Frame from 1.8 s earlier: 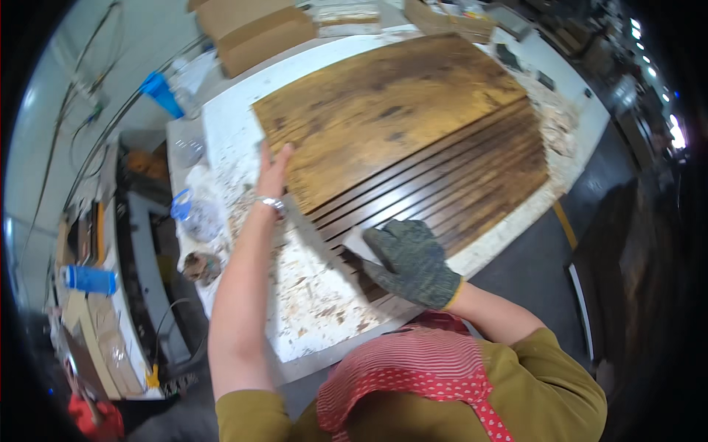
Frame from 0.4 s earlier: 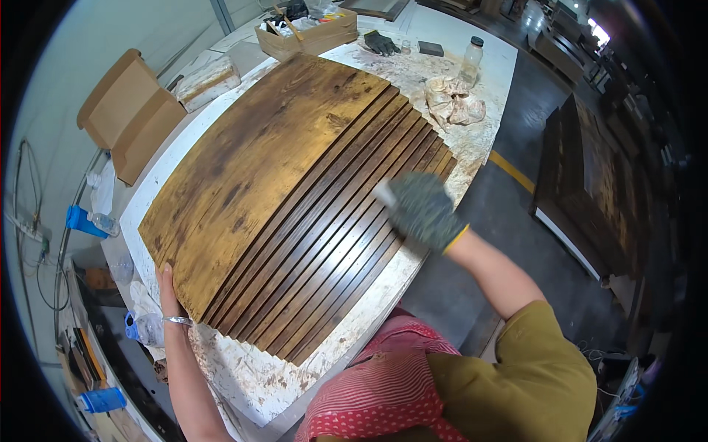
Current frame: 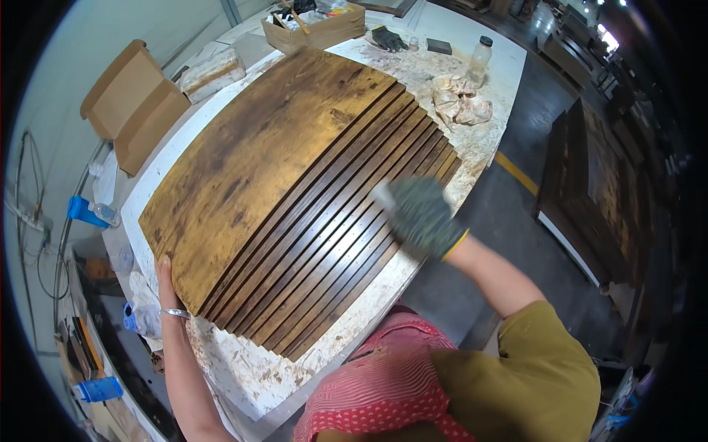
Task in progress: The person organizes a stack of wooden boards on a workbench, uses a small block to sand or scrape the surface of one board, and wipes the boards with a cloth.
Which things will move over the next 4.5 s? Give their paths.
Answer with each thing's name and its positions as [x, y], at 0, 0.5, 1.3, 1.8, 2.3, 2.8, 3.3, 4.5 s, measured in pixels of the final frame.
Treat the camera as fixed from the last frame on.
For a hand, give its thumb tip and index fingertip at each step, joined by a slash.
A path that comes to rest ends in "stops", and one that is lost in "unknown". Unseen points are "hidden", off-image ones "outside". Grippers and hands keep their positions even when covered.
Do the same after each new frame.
small white sanding block: [383, 196] [366, 236] [253, 265] [226, 301] [196, 365] hidden hidden hidden
stained cloth rag: [460, 103] [460, 103] [460, 103] [460, 103] [460, 103] [460, 103] [454, 93] [230, 304]
left hand: [165, 259]/[168, 247] [166, 256]/[168, 245] [176, 244]/[169, 237] [178, 239]/[176, 242] [165, 273]/[164, 258] [159, 272]/[159, 262] [163, 251]/[153, 254] [180, 238]/[173, 231]
right hand: [391, 206]/[396, 195] [375, 254]/[375, 228] [264, 284]/[264, 254] [241, 315]/[237, 295] [206, 371]/[208, 360] [253, 391]/[235, 381] [450, 106]/[463, 81] [242, 294]/[216, 277]

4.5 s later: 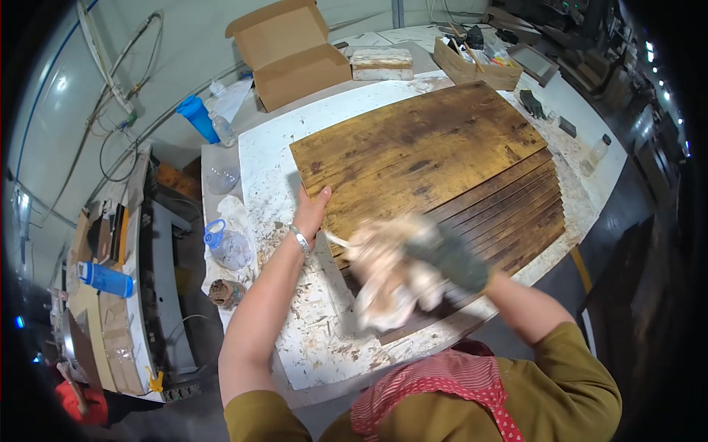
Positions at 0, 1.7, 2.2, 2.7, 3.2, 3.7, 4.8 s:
stained cloth rag: [389, 265] [578, 175] [473, 242] [419, 270] [540, 194] [574, 175] [405, 295]
left hand: [333, 185]/[319, 175] [377, 182]/[375, 159] [376, 178]/[375, 156] [396, 173]/[393, 151] [384, 178]/[383, 154] [382, 176]/[383, 154] unknown
right hand: [403, 261]/[392, 235] [570, 159]/[566, 168] [445, 255]/[437, 237] [379, 299]/[366, 284] [538, 222]/[533, 211] [567, 185]/[564, 179] [375, 328]/[355, 317]

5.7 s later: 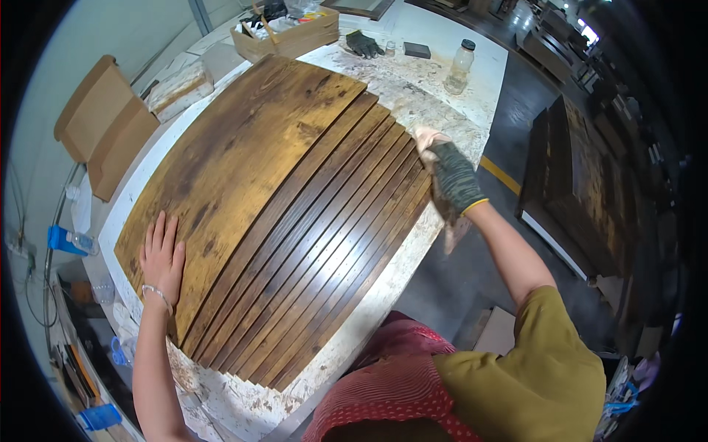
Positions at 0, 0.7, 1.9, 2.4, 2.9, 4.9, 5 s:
stained cloth rag: [431, 152] [427, 137] [266, 364] [302, 347] [419, 173] [281, 379] [316, 331]
left hand: [179, 245]/[172, 221] [175, 249]/[169, 222] [191, 230]/[180, 205] [187, 230]/[177, 204] [181, 238]/[173, 214] [184, 231]/[174, 206] [189, 226]/[178, 199]
right hand: [424, 174]/[416, 150] [430, 158]/[422, 144] [291, 371]/[270, 365] [273, 385]/[261, 378] [418, 186]/[406, 174] [296, 399]/[284, 385] [319, 375]/[305, 348]

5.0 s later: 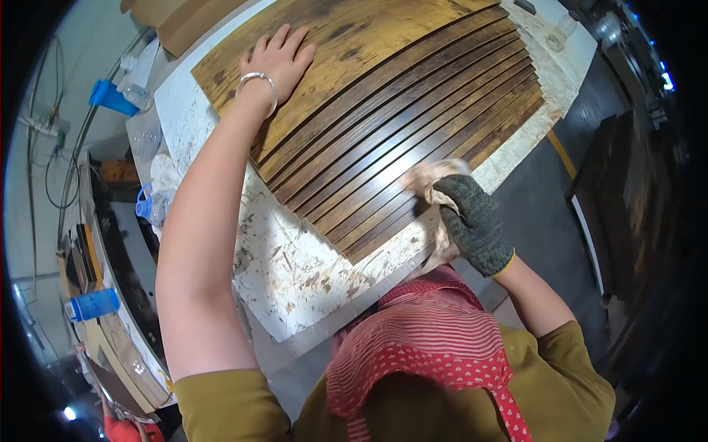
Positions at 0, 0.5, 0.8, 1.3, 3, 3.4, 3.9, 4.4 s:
stained cloth rag: [434, 186] [375, 236] [441, 203] [379, 236] [548, 134] [426, 135] [565, 66] [548, 66]
right hand: [418, 243]/[412, 206] [387, 280]/[364, 262] [420, 239]/[402, 213] [358, 276]/[339, 262] [565, 109]/[562, 99] [447, 136]/[428, 114] [565, 21]/[565, 10] outside

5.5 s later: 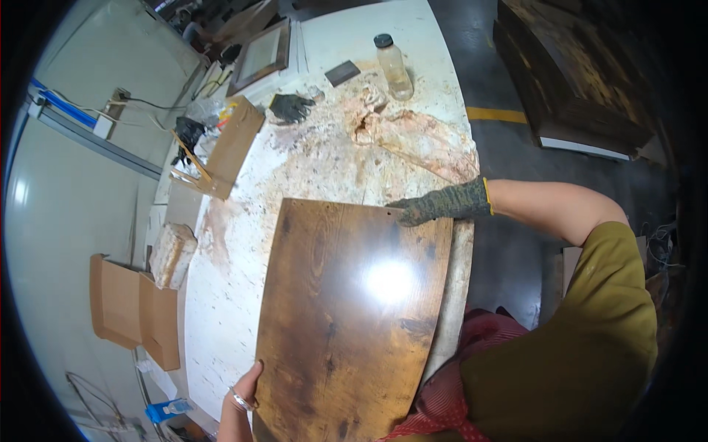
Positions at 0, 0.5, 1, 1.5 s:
stack of wooden boards: [348, 326] [340, 316] [333, 308] [318, 331]
right hand: [413, 221]/[393, 213] [472, 267]/[465, 260] [431, 353]/[430, 344] [401, 317]/[402, 316]

